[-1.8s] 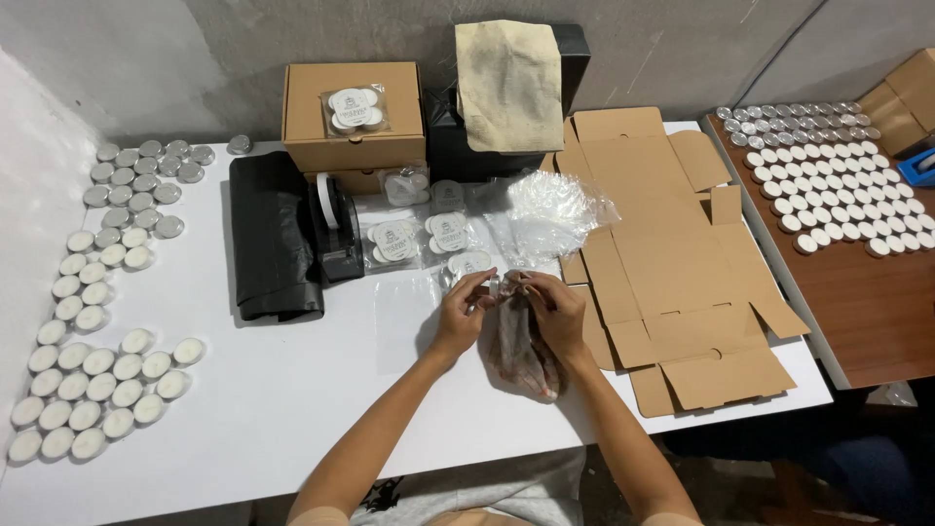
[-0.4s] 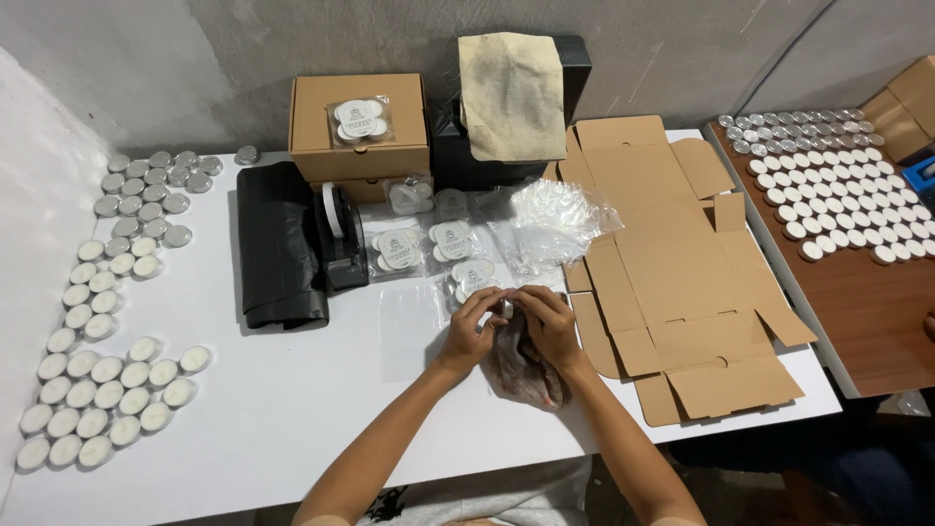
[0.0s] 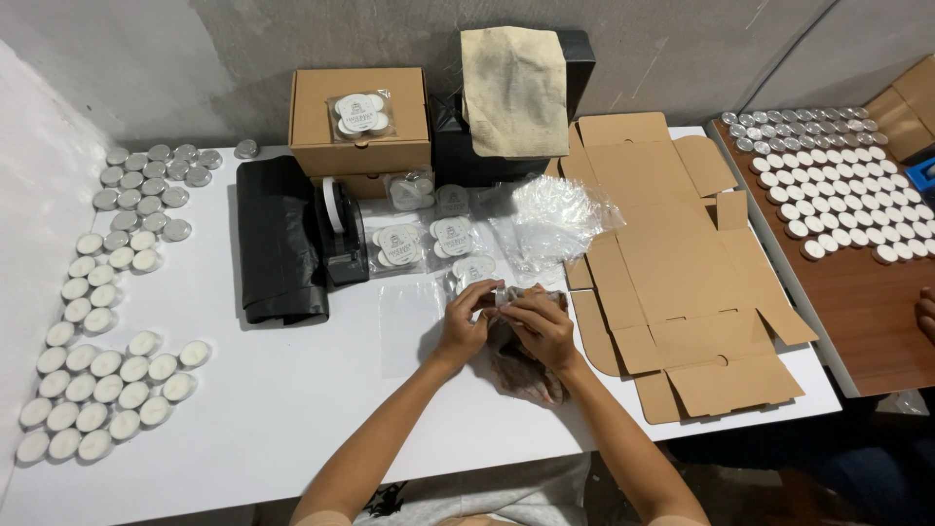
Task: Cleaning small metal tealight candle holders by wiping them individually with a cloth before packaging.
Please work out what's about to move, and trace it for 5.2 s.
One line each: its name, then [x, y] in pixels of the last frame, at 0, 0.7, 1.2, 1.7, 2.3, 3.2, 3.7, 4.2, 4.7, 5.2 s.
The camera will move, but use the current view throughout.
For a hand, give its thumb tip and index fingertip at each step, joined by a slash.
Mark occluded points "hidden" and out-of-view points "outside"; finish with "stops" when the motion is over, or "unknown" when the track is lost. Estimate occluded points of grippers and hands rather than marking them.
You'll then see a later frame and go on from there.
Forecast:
small metal tealight cup: [503, 298] [502, 302] [500, 298] [496, 297] [500, 302] [447, 301] stops
brown patterned wiping cloth: [523, 364] [524, 365] [524, 364] [522, 366] [518, 365] [483, 368] stops
left hand: [495, 304]/[503, 283] [497, 307]/[504, 289] [498, 305]/[502, 283] [499, 304]/[500, 281] [501, 310]/[502, 284] [450, 306]/[448, 278] stops
right hand: [506, 310]/[503, 307] [515, 297]/[511, 296] [509, 304]/[508, 301] [508, 298]/[505, 296] [510, 295]/[507, 291] [458, 301]/[450, 300] [456, 301]/[449, 302] [459, 291]/[453, 295] stops

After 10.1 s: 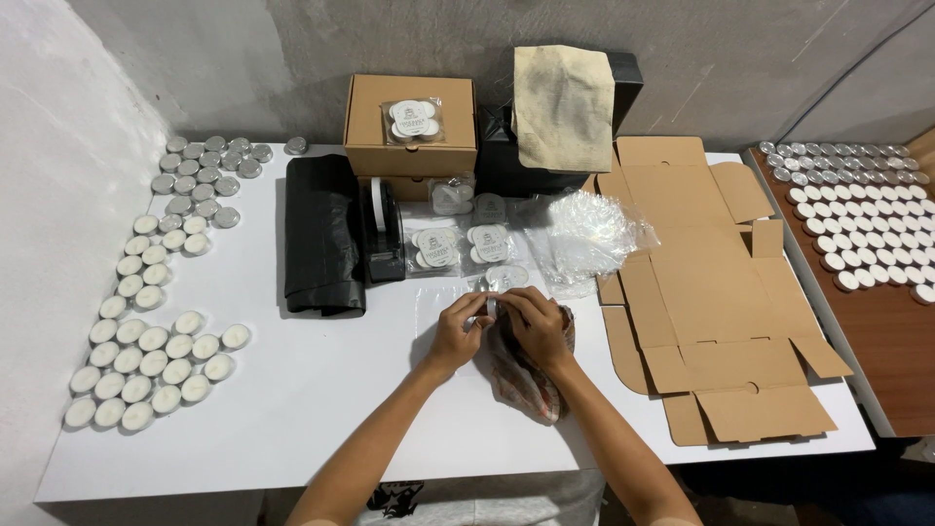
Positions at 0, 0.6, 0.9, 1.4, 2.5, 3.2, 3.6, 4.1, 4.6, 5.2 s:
right hand: [504, 295]/[496, 295] [505, 293]/[499, 295] [508, 294]/[503, 293] [507, 296]/[499, 295] [505, 299]/[503, 292] [502, 301]/[498, 297] [505, 296]/[498, 295] [500, 307]/[494, 306] [492, 310]/[494, 308] [504, 300]/[502, 288]

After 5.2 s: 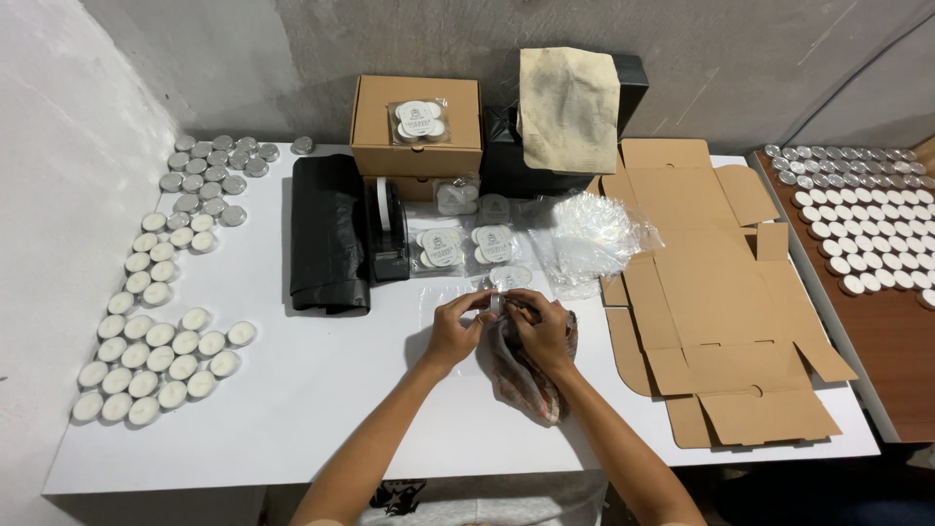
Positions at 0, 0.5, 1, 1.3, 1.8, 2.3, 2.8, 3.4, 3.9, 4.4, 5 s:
right hand: [507, 300]/[506, 287] [512, 298]/[509, 283] [512, 298]/[506, 286] [512, 298]/[511, 282] [509, 296]/[507, 286] [502, 305]/[501, 292] [494, 313]/[492, 307] [509, 297]/[503, 292] [512, 298]/[501, 293] [517, 294]/[506, 296] [501, 305]/[496, 304]

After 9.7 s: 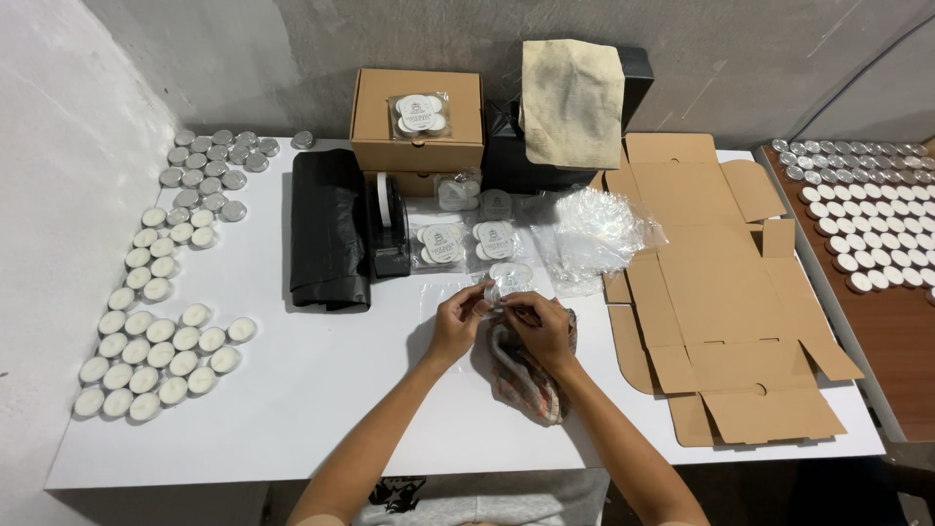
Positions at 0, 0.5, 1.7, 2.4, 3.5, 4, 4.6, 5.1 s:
left hand: [487, 297]/[491, 280] [493, 304]/[495, 286] [500, 311]/[504, 289] [499, 313]/[500, 288] [491, 301]/[492, 285] [493, 302]/[496, 287] [496, 307]/[498, 289] [501, 311]/[505, 292]
right hand: [502, 303]/[504, 299] [504, 302]/[499, 298] [515, 292]/[506, 289] [519, 293]/[506, 290] [495, 308]/[498, 302] [503, 301]/[506, 297] [507, 294]/[501, 289] [519, 291]/[507, 293]

